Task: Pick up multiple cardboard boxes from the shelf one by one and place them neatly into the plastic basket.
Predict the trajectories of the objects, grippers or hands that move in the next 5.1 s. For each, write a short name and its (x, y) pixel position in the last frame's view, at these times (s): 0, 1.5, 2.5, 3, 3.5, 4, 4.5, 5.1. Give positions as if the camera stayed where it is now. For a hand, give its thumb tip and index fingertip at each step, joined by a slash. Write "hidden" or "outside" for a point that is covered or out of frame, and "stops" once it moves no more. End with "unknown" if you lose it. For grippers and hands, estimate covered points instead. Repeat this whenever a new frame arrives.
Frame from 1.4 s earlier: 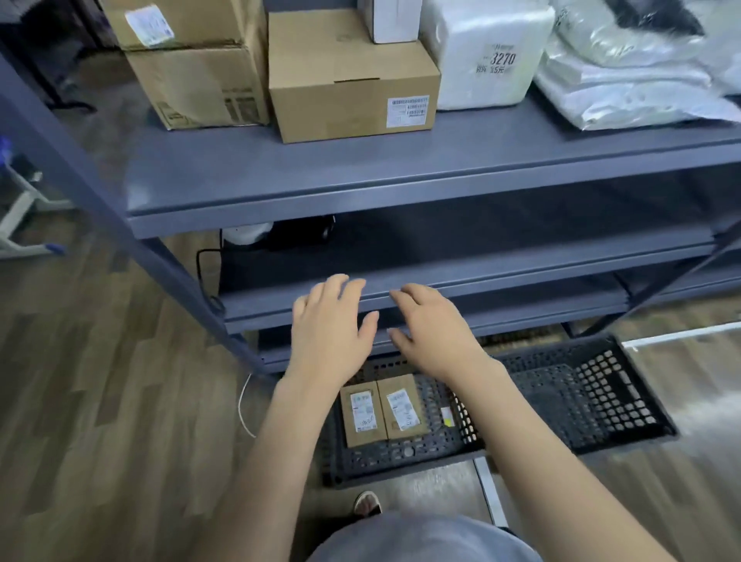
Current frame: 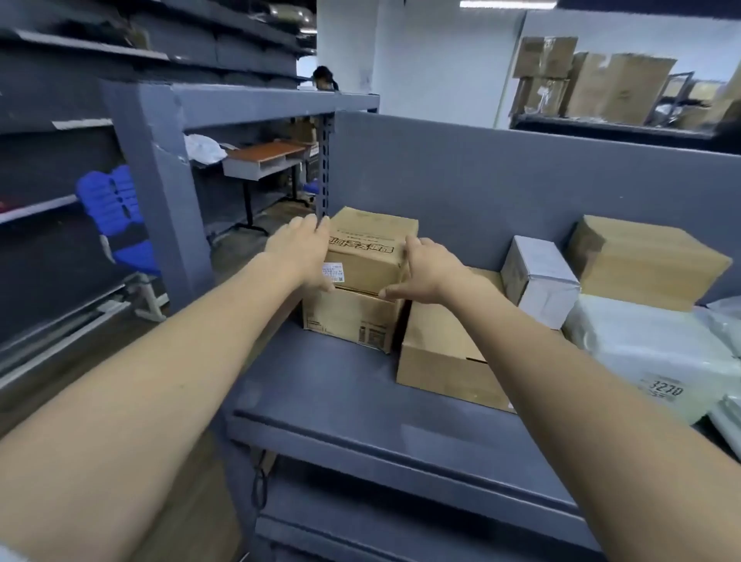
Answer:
flat cardboard box with printed Chinese lettering: (366, 248) (495, 512) outside outside outside outside outside outside
left hand: (337, 289)/(325, 214) outside/(415, 488) outside outside outside outside outside outside
right hand: (378, 297)/(403, 253) outside/(588, 532) outside outside outside outside outside outside

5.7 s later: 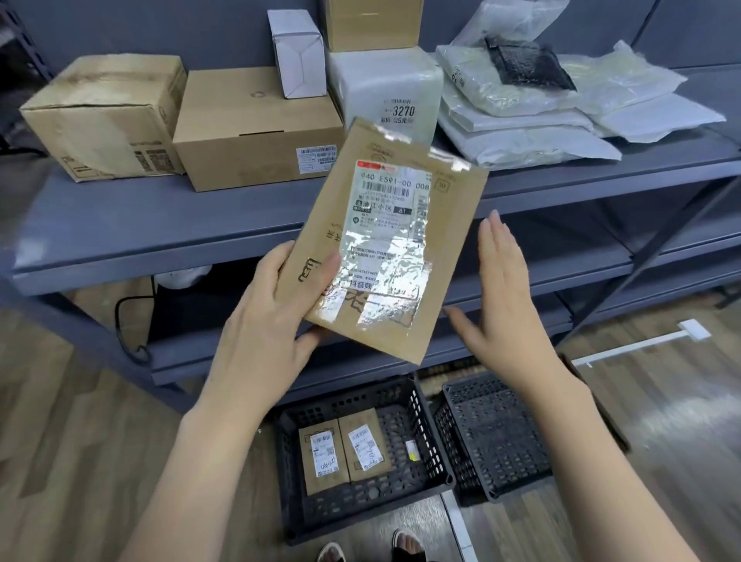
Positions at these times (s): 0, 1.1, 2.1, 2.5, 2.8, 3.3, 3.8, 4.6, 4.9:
flat cardboard box with printed Chinese lettering: (381, 243) (414, 243) (400, 449) (392, 448) (392, 435) (385, 434) (365, 444) (321, 454) (321, 455)
left hand: (321, 328)/(336, 252) (357, 358)/(380, 285) (394, 495)/(382, 455) (389, 484)/(382, 451) (385, 471)/(384, 442) (384, 464)/(379, 442) (361, 479)/(355, 446) (313, 488)/(306, 462) (315, 479)/(308, 459)
right hand: (453, 303)/(483, 222) (443, 331)/(471, 271) (424, 495)/(429, 441) (419, 475)/(416, 437) (421, 463)/(415, 430) (402, 464)/(401, 430) (390, 472)/(378, 441) (344, 473)/(332, 453) (337, 486)/(330, 453)

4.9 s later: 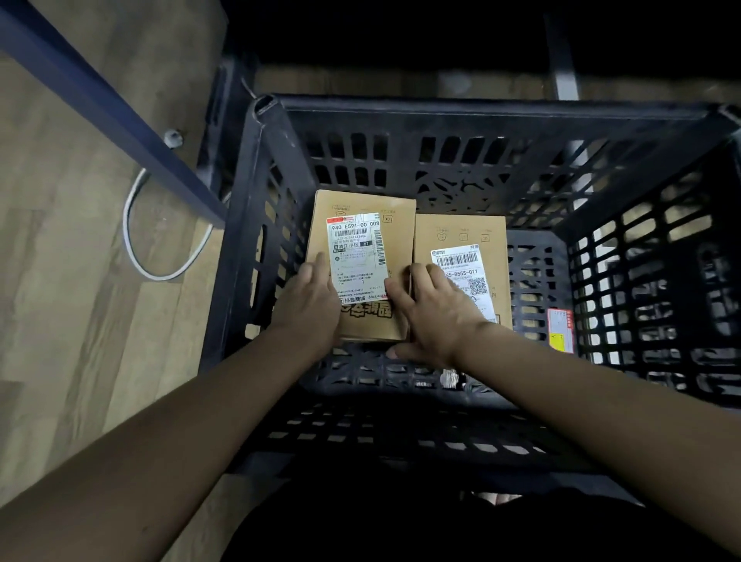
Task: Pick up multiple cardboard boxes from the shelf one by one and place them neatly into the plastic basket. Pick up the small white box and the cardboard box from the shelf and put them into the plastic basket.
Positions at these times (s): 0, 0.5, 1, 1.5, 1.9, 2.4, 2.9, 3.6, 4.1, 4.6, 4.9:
left hand: (335, 314)/(329, 268) (368, 321)/(336, 272) (364, 316)/(350, 224) (340, 340)/(341, 253) (344, 349)/(342, 293) (337, 350)/(347, 290) unknown
right hand: (383, 347)/(385, 270) (374, 306)/(381, 257) (383, 282)/(393, 215) (385, 308)/(391, 244) (386, 314)/(379, 275) (396, 319)/(383, 259) unknown

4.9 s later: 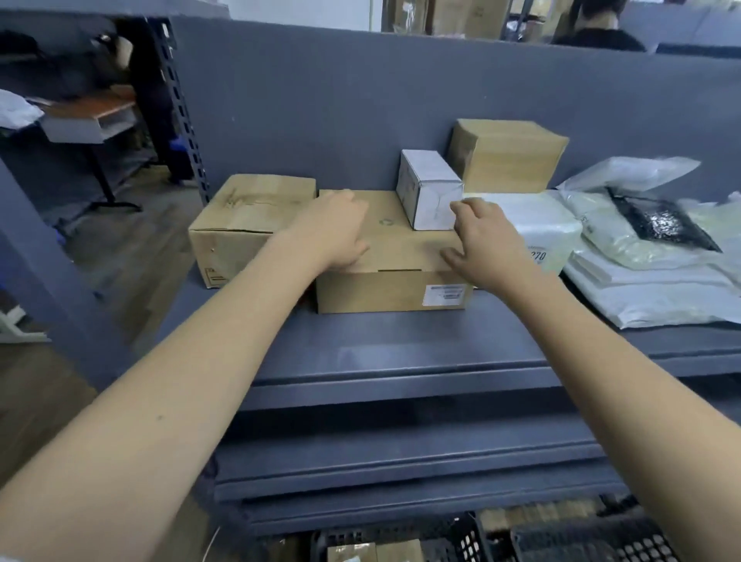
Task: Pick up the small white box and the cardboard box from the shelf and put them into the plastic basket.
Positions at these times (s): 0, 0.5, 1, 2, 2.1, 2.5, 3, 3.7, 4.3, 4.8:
small white box: (428, 189) (432, 188) (440, 186) (451, 294) (450, 296) (455, 322) (443, 357) (451, 370) (433, 511) outside
left hand: (368, 239)/(357, 209) (428, 222)/(410, 183) (413, 214)/(426, 166) (407, 339)/(442, 280) (412, 349)/(439, 288) (431, 408)/(399, 275) (380, 392)/(403, 321) (397, 409)/(394, 315) (377, 538)/(390, 452) outside
right hand: (447, 244)/(456, 207) (458, 211)/(457, 176) (466, 231)/(465, 190) (497, 333)/(516, 260) (501, 336)/(513, 270) (505, 355)/(523, 321) (475, 404)/(511, 292) (494, 384)/(512, 317) (479, 546)/(488, 472) outside

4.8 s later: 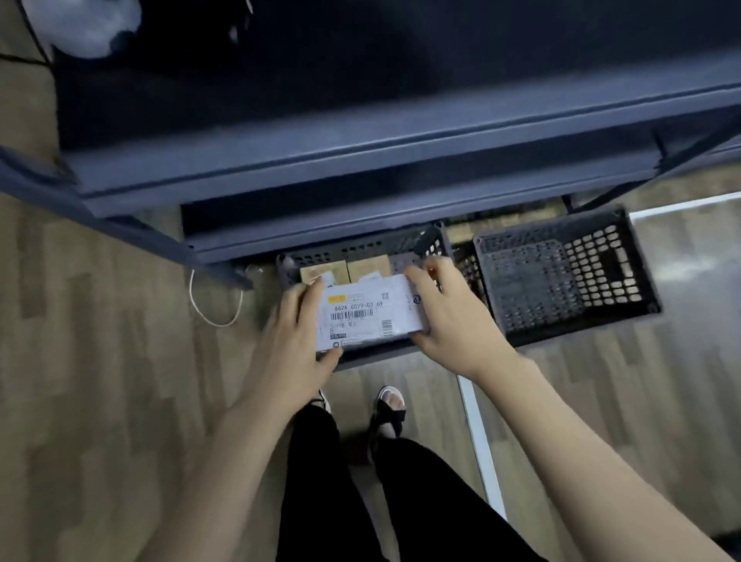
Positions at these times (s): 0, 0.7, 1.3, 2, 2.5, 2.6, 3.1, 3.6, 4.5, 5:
small white box: (369, 312) (348, 339) (342, 341) (339, 340) (338, 339) (338, 338) (340, 340) (340, 340) (340, 340) hidden
left hand: (338, 351)/(322, 277) (331, 357)/(327, 325) (317, 351)/(326, 331) (325, 353)/(328, 341) (318, 357)/(324, 348) (319, 356)/(323, 347) (316, 344)/(320, 335) (309, 314)/(308, 293) (212, 204)/(160, 108) unknown
right hand: (422, 329)/(409, 273) (373, 343)/(363, 312) (359, 345)/(352, 319) (361, 342)/(348, 336) (361, 340)/(350, 335) (363, 339)/(353, 333) (370, 335)/(351, 320) (387, 302)/(368, 267) (347, 207)/(342, 36) unknown

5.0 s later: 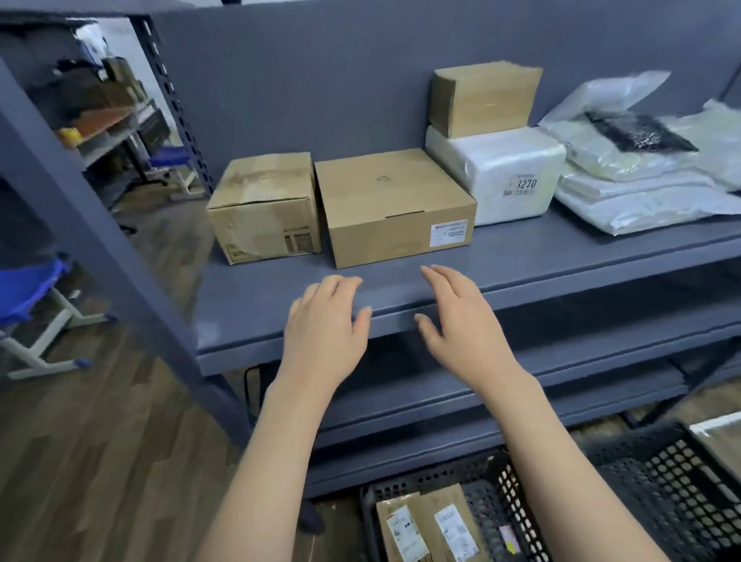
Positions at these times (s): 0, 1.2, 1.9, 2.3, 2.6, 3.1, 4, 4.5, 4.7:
worn taped SF cardboard box: (266, 206) (262, 189) (371, 118) (462, 147) (474, 150) (487, 202) (492, 188) (482, 183) (467, 196)
left hand: (366, 300)/(358, 270) (255, 235)/(220, 174) (368, 183)/(280, 115) (442, 212)/(405, 174) (459, 229)/(391, 177) (440, 287)/(443, 186) (452, 277)/(446, 151) (431, 270)/(421, 167) (399, 281)/(419, 185)
right hand: (423, 313)/(426, 268) (288, 223)/(310, 188) (406, 229)/(429, 165) (495, 254)/(519, 193) (503, 262)/(527, 202) (556, 226)/(636, 94) (552, 267)/(593, 195) (528, 264)/(581, 191) (552, 231)/(575, 165)

